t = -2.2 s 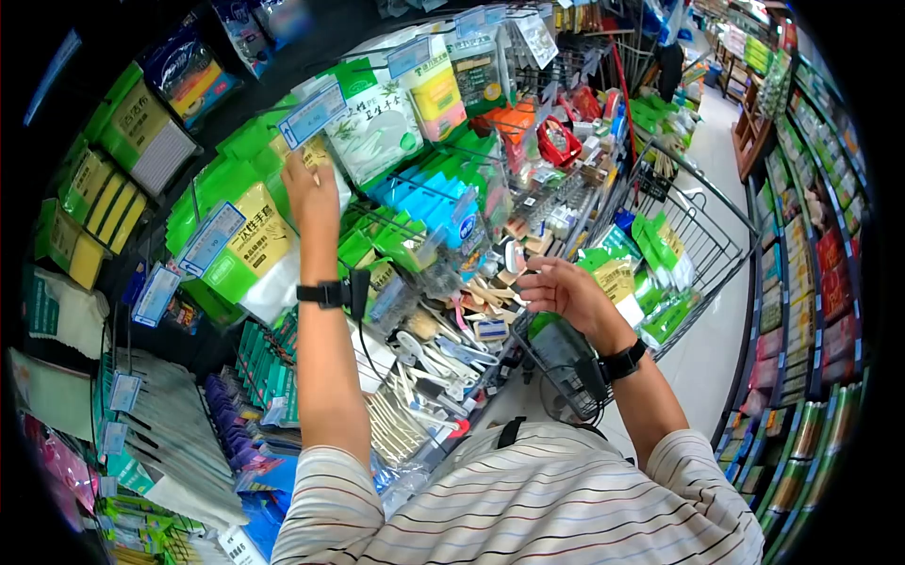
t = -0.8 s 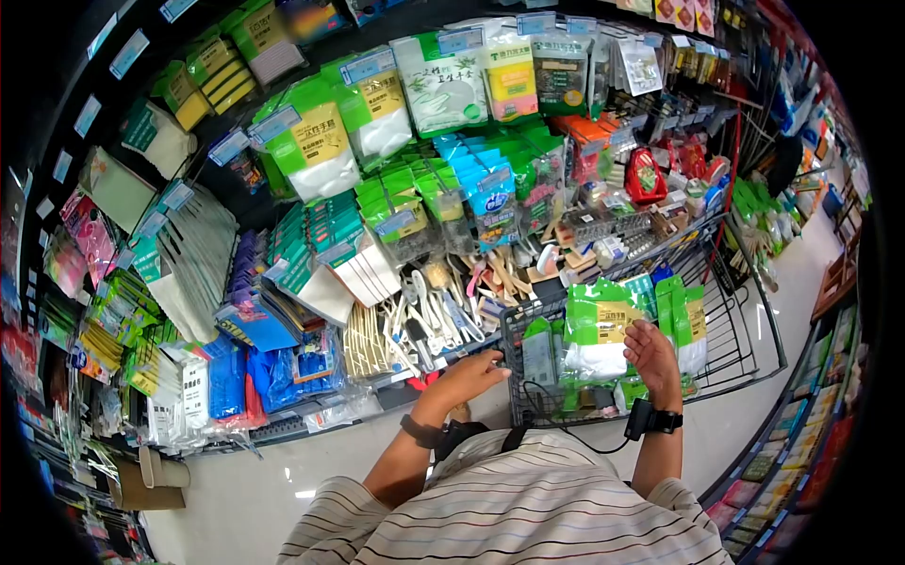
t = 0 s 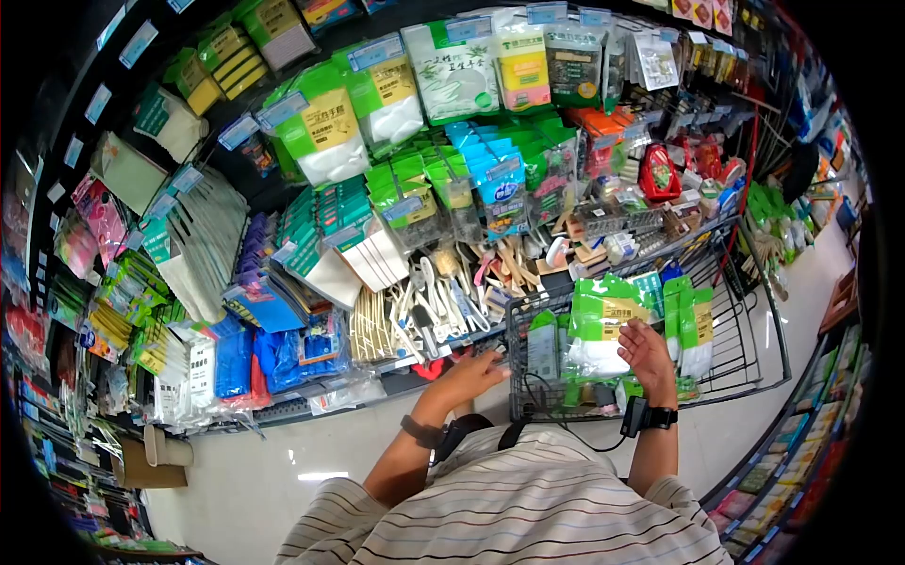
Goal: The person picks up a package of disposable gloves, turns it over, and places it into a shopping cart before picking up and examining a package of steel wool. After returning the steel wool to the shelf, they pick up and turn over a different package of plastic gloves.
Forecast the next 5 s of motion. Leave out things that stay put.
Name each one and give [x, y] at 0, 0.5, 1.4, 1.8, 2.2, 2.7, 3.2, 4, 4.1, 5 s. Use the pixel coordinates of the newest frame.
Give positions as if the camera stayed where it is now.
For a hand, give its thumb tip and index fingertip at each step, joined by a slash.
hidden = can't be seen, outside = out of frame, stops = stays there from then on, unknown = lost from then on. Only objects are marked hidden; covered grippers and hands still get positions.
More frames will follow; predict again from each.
green and yellow disposable glove pack: [608, 323] [608, 323] [608, 323] [608, 323] [609, 326] [609, 326] [609, 329] [628, 314] [629, 313] [592, 342]
left hand: [507, 374]/[498, 358] [530, 399]/[525, 384] [518, 387]/[511, 372] [505, 380]/[496, 367] [500, 373]/[490, 360] [503, 370]/[490, 358] [503, 373]/[491, 361] [509, 375]/[500, 363] [510, 375]/[501, 364] [500, 369]/[500, 360]
right hand: [643, 324]/[632, 323] [665, 359]/[654, 357] [680, 350]/[677, 346] [634, 353]/[650, 334] [618, 360]/[630, 347] [620, 357]/[629, 356] [625, 354]/[631, 355] [649, 343]/[647, 340] [649, 343]/[648, 339] [643, 349]/[633, 332]

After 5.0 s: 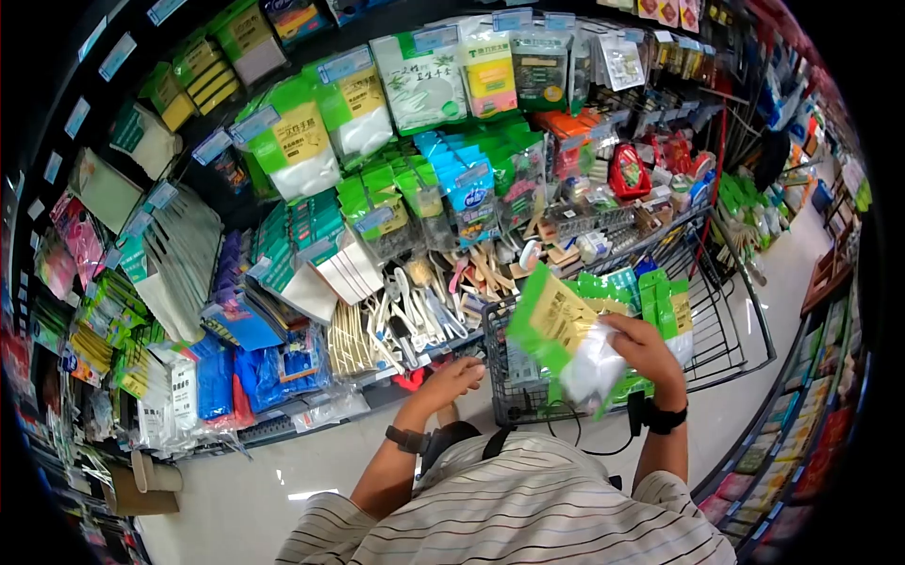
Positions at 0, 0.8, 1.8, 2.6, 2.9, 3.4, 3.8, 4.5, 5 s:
green and yellow disposable glove pack: [568, 336] [780, 360] [550, 350] [782, 360] [566, 309] [471, 293] [453, 282] [405, 242] [394, 224]
left hand: [479, 371]/[479, 363] [470, 385]/[465, 378] [466, 391]/[457, 381] [469, 387]/[459, 379] [469, 347]/[483, 351] [460, 324]/[459, 309] [437, 312]/[436, 295] [389, 260]/[390, 246] [371, 234]/[381, 224]
right hand: [621, 340]/[610, 325] [752, 331]/[743, 346] [630, 337]/[620, 323] [762, 318]/[754, 329] [604, 310]/[597, 304] [534, 321]/[528, 298] [512, 338]/[501, 315] [471, 292]/[467, 299] [448, 273]/[442, 280]

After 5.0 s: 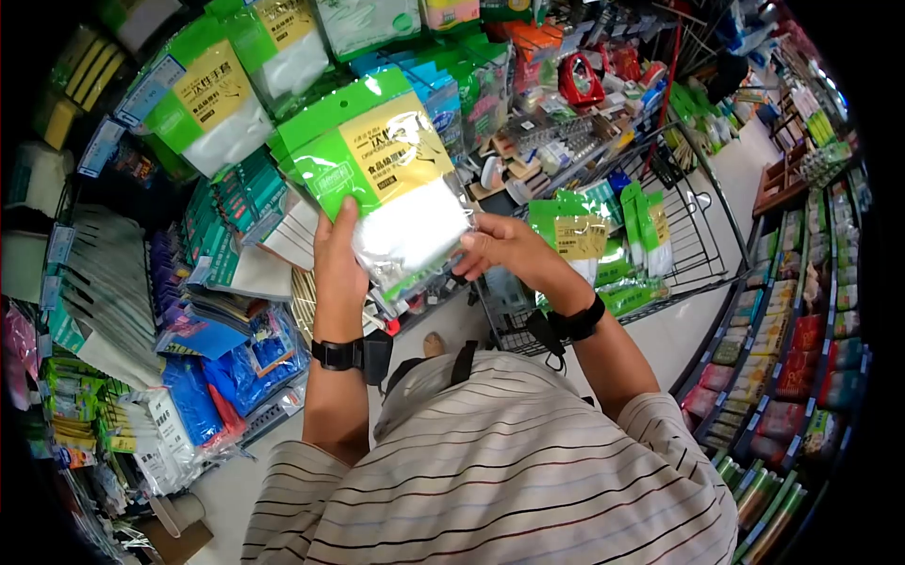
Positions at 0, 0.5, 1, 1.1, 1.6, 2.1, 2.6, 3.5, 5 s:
green and yellow disposable glove pack: [379, 181] [346, 156] [333, 146] [328, 147] [315, 151] [298, 145] [250, 176] [303, 148] [283, 138]
left hand: [347, 200]/[354, 181] [321, 180]/[328, 159] [308, 171]/[317, 153] [304, 172]/[313, 153] [290, 175]/[304, 155] [291, 170]/[322, 153] [291, 184]/[330, 163] [276, 173]/[289, 163] [270, 153]/[278, 138]
right hand: [469, 235]/[454, 240] [465, 185]/[453, 180] [554, 491]/[448, 511] [531, 488]/[431, 509] [414, 132]/[408, 122] [349, 171]/[339, 133] [286, 242]/[269, 207] [360, 142]/[358, 137] [355, 45]/[362, 49]

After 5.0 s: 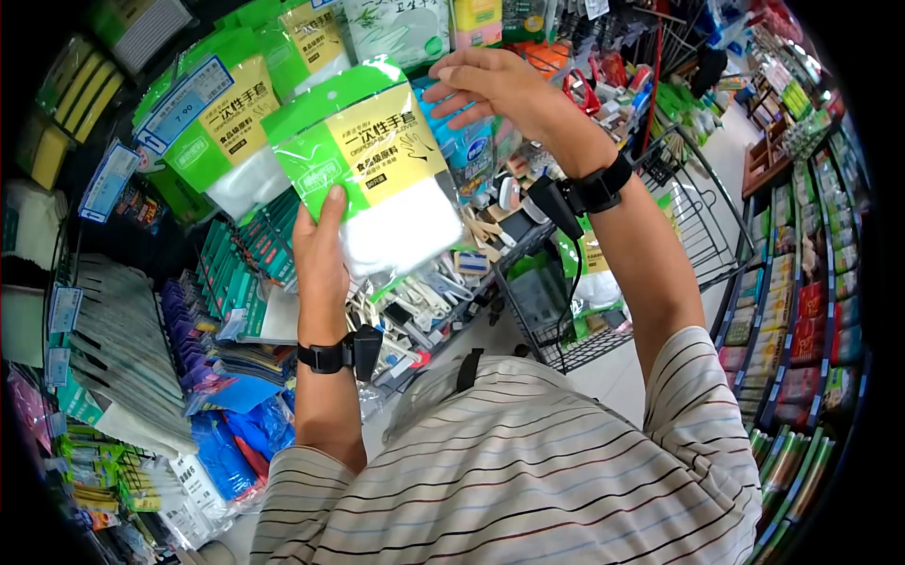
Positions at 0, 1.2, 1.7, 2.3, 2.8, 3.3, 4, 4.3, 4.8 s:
green and yellow disposable glove pack: [368, 172] [337, 115] [349, 87] [347, 75] [331, 62] stops
green and yellow disposable glove pack: [587, 266] [587, 266] [587, 266] [587, 266] [587, 266] [587, 266] [589, 257] [585, 256] [617, 245]
left hand: [335, 189]/[337, 172] [306, 134]/[306, 116] [320, 100]/[321, 86] [322, 80]/[318, 72] [316, 87]/[292, 100] [457, 225]/[437, 214] [527, 297]/[513, 290] [530, 306]/[515, 300] [563, 288]/[549, 284]
right hand: [445, 70]/[434, 75] outside outside outside [552, 173]/[523, 166] [643, 278]/[635, 280] [613, 268]/[618, 267] [608, 270]/[614, 269] [647, 255]/[644, 257]

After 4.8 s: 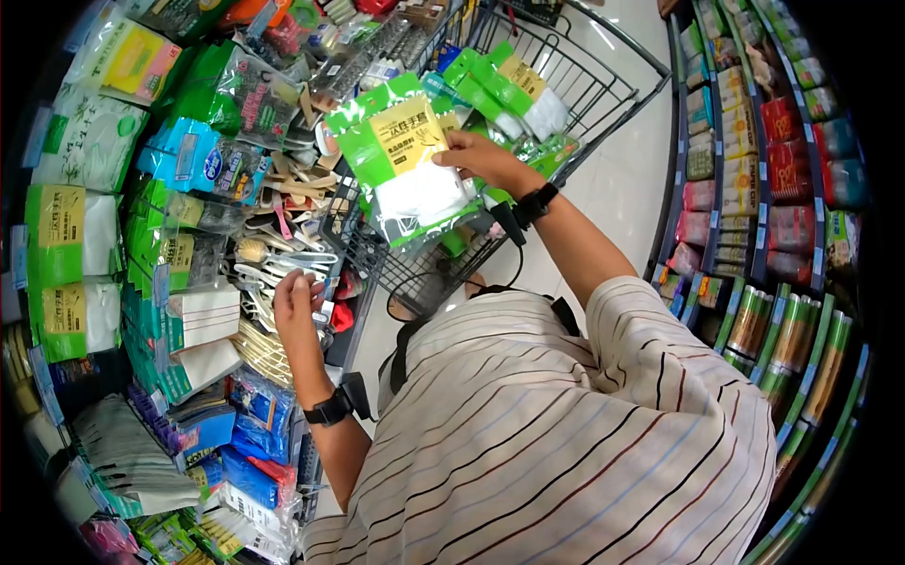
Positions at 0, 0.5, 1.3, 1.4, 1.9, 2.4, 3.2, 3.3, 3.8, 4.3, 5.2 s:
green and yellow disposable glove pack: [404, 158] [312, 189] [172, 288] [165, 289] [143, 291] [151, 267] [113, 321] [110, 308] [91, 291] [79, 278] [71, 270]
left hand: [297, 279]/[301, 271] [280, 235]/[287, 226] [185, 305]/[193, 261] [178, 306]/[186, 261] [163, 312]/[166, 264] [143, 305]/[146, 289] [108, 340]/[125, 305] [93, 355]/[105, 310] [83, 320]/[83, 304] [65, 301]/[66, 284] [56, 292]/[58, 274]
right hand: [435, 157]/[440, 157] [354, 187]/[366, 180] [202, 390]/[182, 367] [201, 393]/[181, 372] [170, 370]/[160, 348] [143, 288]/[151, 267] [112, 331]/[113, 303] [106, 317]/[108, 291] [61, 275]/[68, 241] unknown

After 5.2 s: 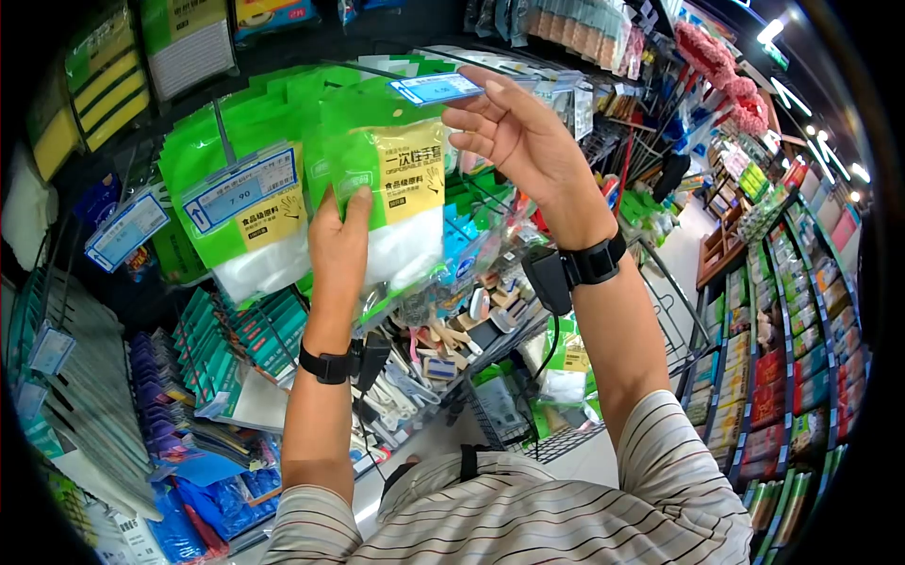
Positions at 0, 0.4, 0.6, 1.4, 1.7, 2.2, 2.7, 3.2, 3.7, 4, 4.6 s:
green and yellow disposable glove pack: [385, 201] [388, 205] [393, 201] [367, 174] [351, 162] [358, 165] stops
green and yellow disposable glove pack: [568, 362] [568, 362] [568, 362] [568, 362] [568, 362] [568, 362] [566, 360] [557, 358] [577, 369] [575, 374] [554, 373]
left hand: [367, 187]/[364, 176] [369, 194]/[364, 178] [376, 184]/[372, 171] [339, 167]/[332, 160] [333, 162]/[322, 155] [394, 306]/[360, 284] [485, 396]/[466, 381] [504, 422]/[484, 414] [543, 403]/[524, 402] [569, 395]/[557, 391] [568, 403]/[554, 391]
right hand: [501, 86]/[466, 74] [505, 88]/[462, 78] [506, 80]/[461, 79] [487, 95]/[443, 104] [535, 161]/[488, 160] [642, 306]/[621, 302] [586, 379]/[588, 379] [575, 375]/[583, 374] [607, 386]/[594, 379] [616, 397]/[598, 387] [610, 375]/[597, 371]

